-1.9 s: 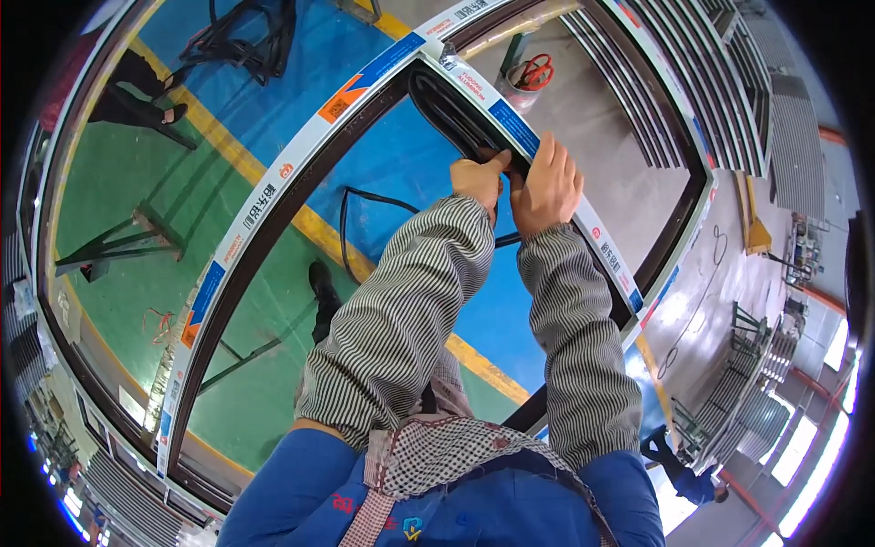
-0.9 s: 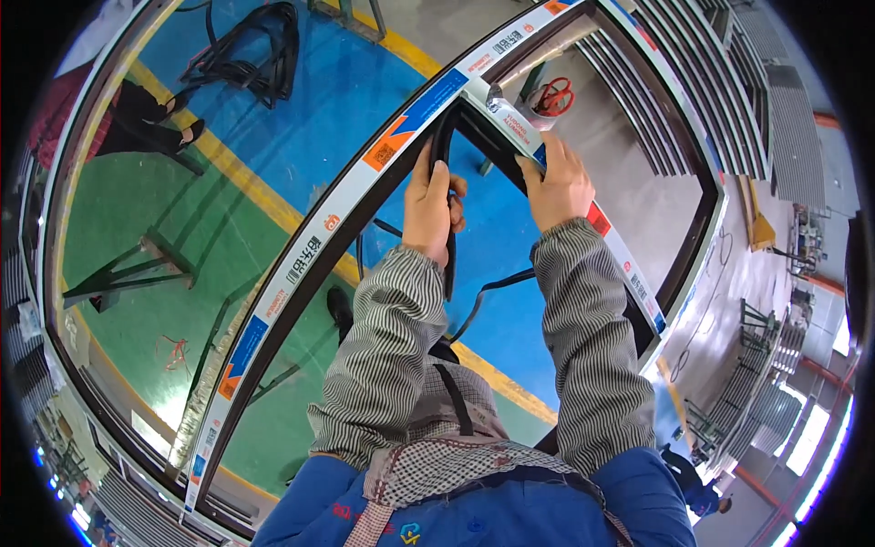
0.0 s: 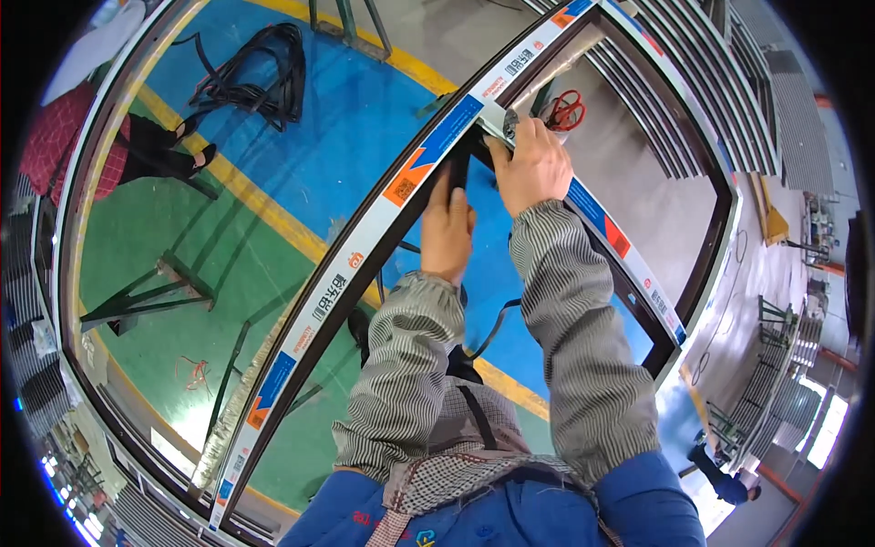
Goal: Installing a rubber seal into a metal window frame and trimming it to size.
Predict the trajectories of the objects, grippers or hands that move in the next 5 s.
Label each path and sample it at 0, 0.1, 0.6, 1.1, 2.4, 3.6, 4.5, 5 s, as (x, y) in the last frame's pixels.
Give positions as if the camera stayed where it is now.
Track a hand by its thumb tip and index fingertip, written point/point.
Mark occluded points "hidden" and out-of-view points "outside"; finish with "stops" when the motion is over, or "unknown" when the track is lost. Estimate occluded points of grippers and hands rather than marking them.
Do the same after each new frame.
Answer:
black rubber seal strip: (461, 161) (471, 164) (454, 159) (451, 272) (405, 298) (339, 301) (379, 249) (404, 220)
left hand: (461, 191)/(449, 167) (472, 198)/(457, 170) (450, 180)/(436, 165) (434, 180)/(444, 189) (361, 392)/(349, 375) (334, 373)/(310, 359) (363, 263)/(342, 218) (381, 228)/(366, 200)
right hand: (491, 142)/(518, 125) (491, 142)/(519, 127) (486, 137)/(517, 124) (452, 307)/(447, 300) (443, 199)/(426, 198) (380, 240)/(379, 240) (391, 234)/(359, 203) (413, 207)/(379, 181)

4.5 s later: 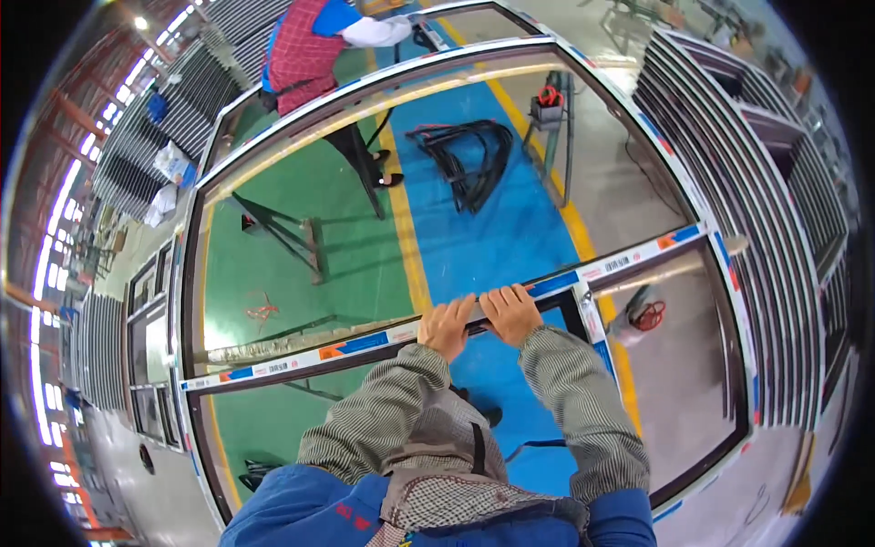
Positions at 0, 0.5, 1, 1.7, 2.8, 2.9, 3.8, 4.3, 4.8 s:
black rubber seal strip: (477, 325) (502, 320) (454, 345) (353, 420) (234, 429) (229, 431) (203, 421) (200, 416) (200, 391)
left hand: (463, 327)/(471, 294) (486, 315)/(489, 295) (431, 361)/(442, 354) (327, 433)/(330, 430) (266, 487)/(267, 476) (251, 492)/(253, 481) (195, 453)/(185, 453) (196, 439)/(205, 434) (201, 408)/(210, 405)
right hand: (489, 323)/(485, 294) (511, 317)/(503, 289) (529, 311)/(522, 284) (317, 390)/(313, 371) (212, 382)/(211, 372) (216, 382)/(213, 371) (213, 417)/(203, 407) (223, 422)/(209, 410) (232, 402)/(217, 393)

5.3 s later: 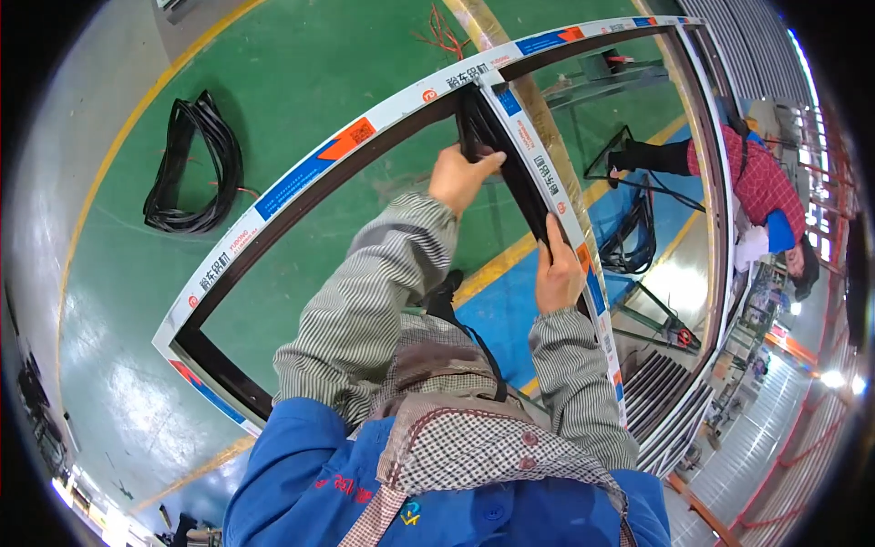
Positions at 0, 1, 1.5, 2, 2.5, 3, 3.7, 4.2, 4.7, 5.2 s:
black rubber seal strip: (479, 130) (478, 124) (462, 109) (460, 110) (458, 106) (461, 104) (357, 173) (265, 233) (266, 236) (322, 183)
left hand: (493, 148)/(489, 162) (488, 144)/(470, 142) (444, 120)/(448, 115) (445, 119)/(457, 116) (442, 117)/(453, 115) (452, 117)/(453, 111) (341, 289)/(314, 270) (239, 283)/(242, 279) (240, 284)/(245, 278) (282, 209)/(269, 168)
right hand: (543, 246)/(552, 217) (517, 167)/(548, 133) (495, 132)/(528, 104) (484, 116)/(513, 91) (481, 96)/(507, 84) (479, 106)/(512, 82) (332, 195)/(324, 218) (319, 180)/(315, 197) (314, 186)/(317, 194) (320, 197)/(315, 198)

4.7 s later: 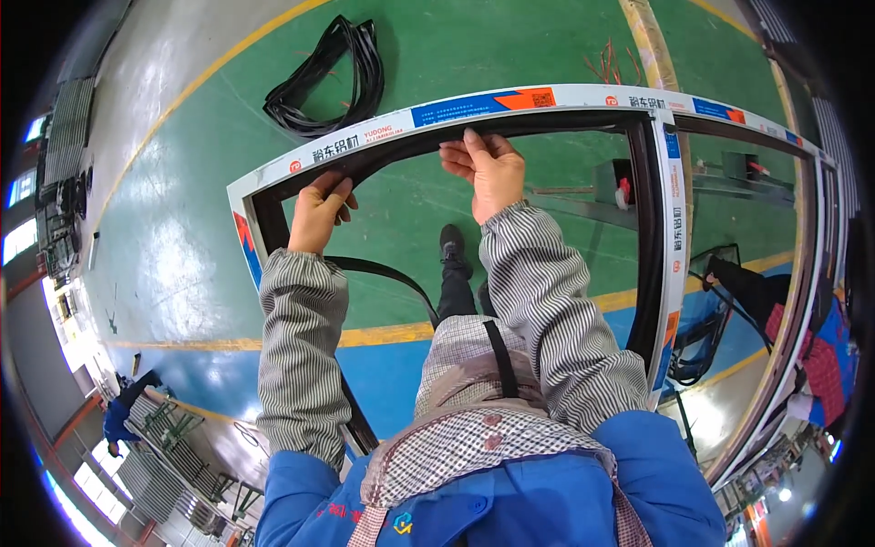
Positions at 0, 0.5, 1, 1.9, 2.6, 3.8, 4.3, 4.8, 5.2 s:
black rubber seal strip: (396, 152) (479, 129) (466, 133) (326, 224) (275, 196) (291, 218) (297, 237) (337, 305) (357, 392)
left hand: (345, 183)/(352, 182) (429, 132)/(439, 87) (452, 130)/(448, 87) (372, 282)/(361, 272) (317, 254)/(296, 235) (321, 251)/(296, 231) (309, 256)/(302, 241) (363, 362)/(379, 347) (386, 413)/(378, 414)
right hand: (468, 129)/(465, 138) (470, 141)/(463, 140) (480, 123)/(465, 84) (384, 182)/(342, 179) (361, 180)/(309, 178) (283, 178)/(262, 158) (304, 229)/(276, 187) (357, 321)/(363, 332) (341, 359)/(349, 354)

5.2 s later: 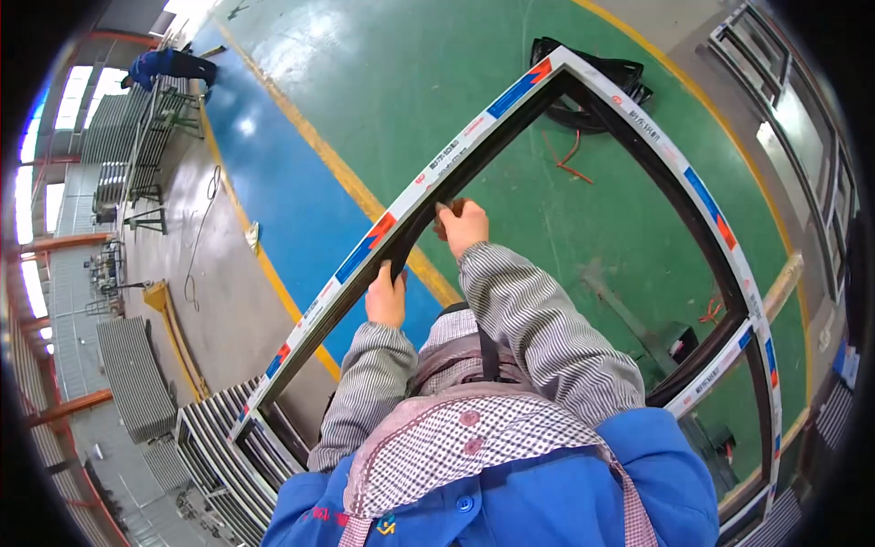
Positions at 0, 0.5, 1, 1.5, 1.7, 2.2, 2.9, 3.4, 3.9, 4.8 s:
black rubber seal strip: (410, 235) (406, 235) (430, 210) (348, 363) (353, 363) (374, 344) (246, 412) (265, 414) (269, 407) (285, 406)
left hand: (403, 274)/(393, 269) (393, 264)/(390, 265) (421, 222)/(405, 180) (430, 186)/(421, 178) (432, 183)/(423, 173) (335, 391)/(330, 387) (277, 455)/(270, 449) (287, 433)/(287, 430) (289, 429)/(284, 429) (282, 378)/(288, 377)
right hand: (439, 204)/(445, 209) (433, 199)/(436, 202) (438, 201)/(441, 201) (441, 189)/(430, 162) (447, 188)/(436, 157) (461, 178)/(426, 150) (306, 381)/(273, 375) (295, 395)/(293, 389) (292, 373)/(294, 366) (287, 379)/(261, 370)

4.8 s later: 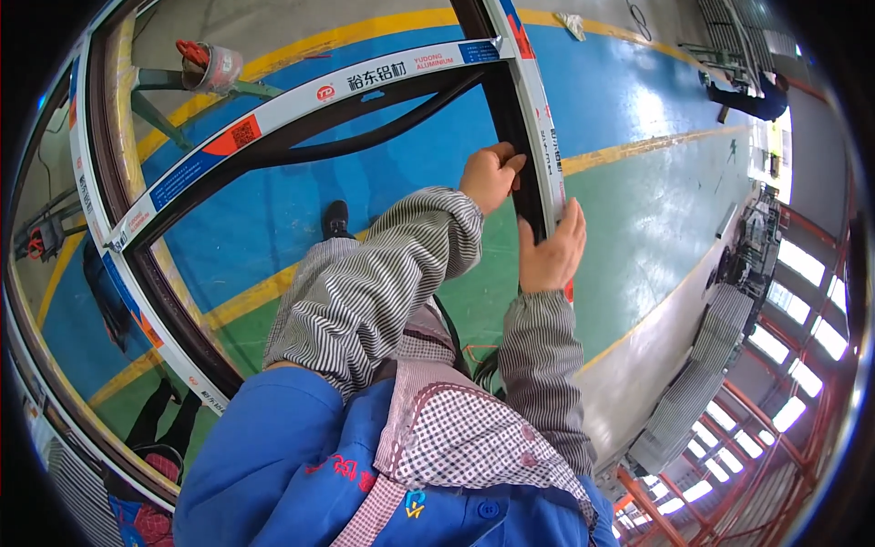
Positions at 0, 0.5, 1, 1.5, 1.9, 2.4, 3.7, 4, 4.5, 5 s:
black rubber seal strip: (458, 90) (455, 93) (509, 156) (502, 132) (501, 125) (498, 117) (284, 154) (298, 151) (359, 106) (356, 107)
left hand: (521, 160)/(515, 174) (513, 170)/(516, 156) (532, 131)/(536, 123) (518, 103)/(537, 98) (517, 101)/(543, 103) (519, 91)/(527, 89) (478, 58)/(477, 53) (459, 72)/(460, 37) (346, 116)/(318, 66) (340, 112)/(316, 70)
right hand: (532, 218)/(576, 197) (524, 178)/(562, 167) (517, 162)/(554, 155) (511, 131)/(547, 126) (515, 127)/(546, 123) (508, 115)/(539, 113) (501, 79)/(525, 81) (500, 88)/(525, 79) (388, 90)/(385, 102) (391, 94)/(392, 103)

